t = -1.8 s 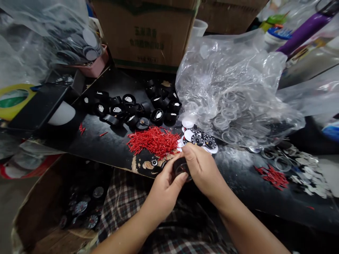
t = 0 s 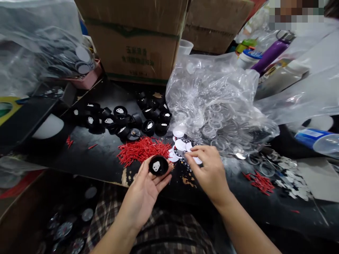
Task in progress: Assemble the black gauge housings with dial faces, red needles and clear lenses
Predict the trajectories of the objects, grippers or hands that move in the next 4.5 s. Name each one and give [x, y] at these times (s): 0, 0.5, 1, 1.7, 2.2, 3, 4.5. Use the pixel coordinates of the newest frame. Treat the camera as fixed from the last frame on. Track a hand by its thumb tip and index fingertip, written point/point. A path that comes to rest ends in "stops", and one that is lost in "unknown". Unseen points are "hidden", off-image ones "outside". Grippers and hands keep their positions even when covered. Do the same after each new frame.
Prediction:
black gauge housing: [158, 167] [161, 164] [169, 173] [148, 181] [152, 174] [146, 162] [161, 166]
black printed dial face: hidden [174, 171] [171, 174] [148, 181] [151, 173] [147, 162] [163, 164]
red gauge needle: hidden hidden hidden hidden [165, 172] [204, 174] hidden
left hand: [148, 160]/[157, 156] [154, 163]/[160, 156] [166, 172]/[169, 161] [149, 180]/[150, 174] [151, 174]/[158, 170] [150, 162]/[150, 157] [163, 171]/[161, 160]
right hand: [186, 157]/[184, 158] [177, 163]/[173, 163] [173, 166]/[176, 167] [172, 171]/[170, 172] [169, 177]/[166, 175] [212, 175]/[206, 174] [168, 170]/[169, 178]

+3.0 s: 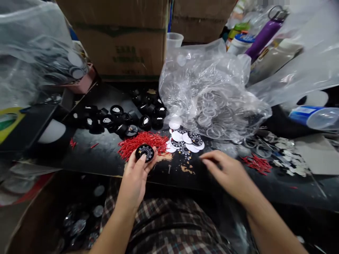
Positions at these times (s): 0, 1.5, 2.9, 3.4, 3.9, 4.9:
black gauge housing: [145, 154] [157, 155] [169, 156] [172, 153] [173, 162] hidden
black gauge housing: [122, 130] [122, 130] [122, 130] [122, 130] [122, 130] [114, 133]
clear round lens: hidden hidden [212, 111] [177, 148] [175, 160] hidden
black printed dial face: [145, 152] [159, 153] [169, 156] [173, 152] hidden hidden
red gauge needle: hidden [160, 157] [168, 157] hidden hidden hidden
left hand: [147, 152]/[148, 148] [159, 159]/[158, 150] [165, 154]/[164, 149] [164, 149]/[172, 147] [178, 164]/[177, 148] [120, 131]/[111, 123]
right hand: [208, 160]/[203, 160] [165, 157]/[166, 164] [208, 113]/[208, 109] [181, 150]/[181, 141] [174, 141]/[174, 156] [161, 166]/[160, 171]

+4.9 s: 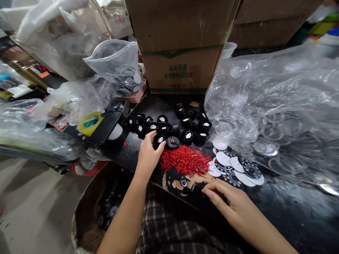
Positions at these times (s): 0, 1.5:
black gauge housing: [159, 140] [199, 177]
left hand: [167, 142]/[159, 132] [191, 170]/[198, 162]
right hand: [207, 190]/[204, 195] [217, 190]/[212, 178]

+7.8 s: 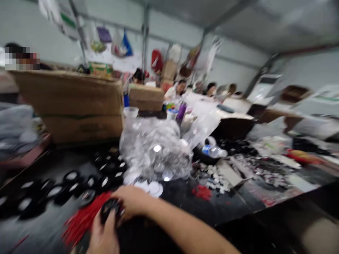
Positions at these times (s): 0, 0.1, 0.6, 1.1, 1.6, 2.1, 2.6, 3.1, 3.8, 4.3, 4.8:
black gauge housing: [111, 211] [115, 210] [104, 231] [111, 223] [106, 229] [111, 220] [111, 216] [104, 226] [112, 217] [123, 216] [126, 220]
black printed dial face: [111, 209] [116, 208] [106, 228] [112, 222] [107, 228] [112, 218] [112, 215] [105, 225] [113, 216] [125, 213] [127, 218]
red gauge needle: hidden hidden hidden hidden hidden [127, 213] [172, 198] hidden hidden hidden hidden
left hand: [113, 205]/[113, 200] [113, 209]/[113, 203] [105, 228]/[106, 219] [110, 224]/[110, 216] [107, 229]/[106, 220] [111, 222]/[111, 213] [115, 213]/[115, 208] [105, 227]/[107, 220] [114, 220]/[112, 209] [126, 219]/[125, 211] [128, 223]/[128, 211]
right hand: [116, 209]/[112, 206] [121, 204]/[115, 201] [141, 193]/[136, 192] [137, 201]/[134, 201] [132, 198]/[135, 201] [128, 215]/[129, 217] [173, 201]/[176, 205] [132, 211]/[132, 213] [126, 219]/[126, 224] [129, 217]/[131, 225] [130, 221]/[134, 228]

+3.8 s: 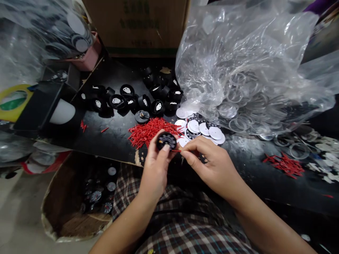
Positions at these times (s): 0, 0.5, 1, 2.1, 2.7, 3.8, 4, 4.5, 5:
black gauge housing: [166, 142] [180, 146] [182, 151] [178, 148] [180, 155] [184, 147] [192, 151] [187, 154] [170, 169]
clear round lens: hidden hidden hidden hidden hidden hidden [240, 124] [195, 156] [170, 171]
black printed dial face: [167, 141] [181, 145] [183, 150] [181, 148] hidden [185, 148] [194, 152] [188, 153] hidden
red gauge needle: [178, 150] [182, 149] [183, 153] [183, 151] hidden [185, 148] [193, 152] [186, 152] hidden
left hand: [169, 146]/[165, 134] [183, 152]/[181, 142] [185, 155]/[185, 143] [182, 154]/[180, 141] [182, 161]/[183, 146] [180, 151]/[180, 140] [187, 150]/[188, 142] [192, 153]/[193, 144] [165, 174]/[166, 158]
right hand: [183, 152]/[183, 156] [187, 151]/[189, 159] [187, 154]/[191, 163] [192, 156]/[190, 156] [189, 160]/[190, 167] [227, 131]/[225, 126] [236, 127]/[239, 117] [198, 150]/[193, 148] [183, 149]/[179, 158]

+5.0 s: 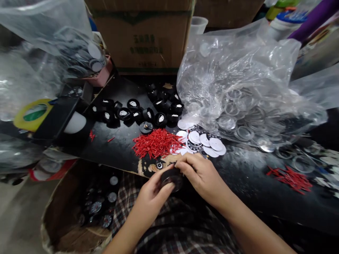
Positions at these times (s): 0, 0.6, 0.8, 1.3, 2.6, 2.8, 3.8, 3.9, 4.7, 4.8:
black gauge housing: [146, 128] [143, 128] [139, 141] [173, 162] [175, 160] [175, 160] [157, 169] [156, 168] [166, 158] [173, 160]
black printed dial face: hidden hidden hidden hidden [181, 164] [182, 165] [157, 169] [157, 168] [167, 157] [173, 159]
left hand: [167, 184]/[168, 169] [147, 130]/[142, 117] [148, 140]/[144, 127] [166, 159]/[171, 152] [170, 161]/[172, 150] [173, 164]/[174, 151] [161, 170]/[158, 161] [160, 169]/[159, 159] [167, 163]/[160, 148] [173, 163]/[172, 152]
right hand: [183, 159]/[180, 169] [177, 175]/[176, 183] [173, 170]/[169, 157] [182, 167]/[181, 148] [188, 159]/[181, 156] [186, 159]/[185, 158] [176, 153]/[177, 156] [175, 155]/[177, 159] [179, 167]/[180, 172] [179, 165]/[179, 170]

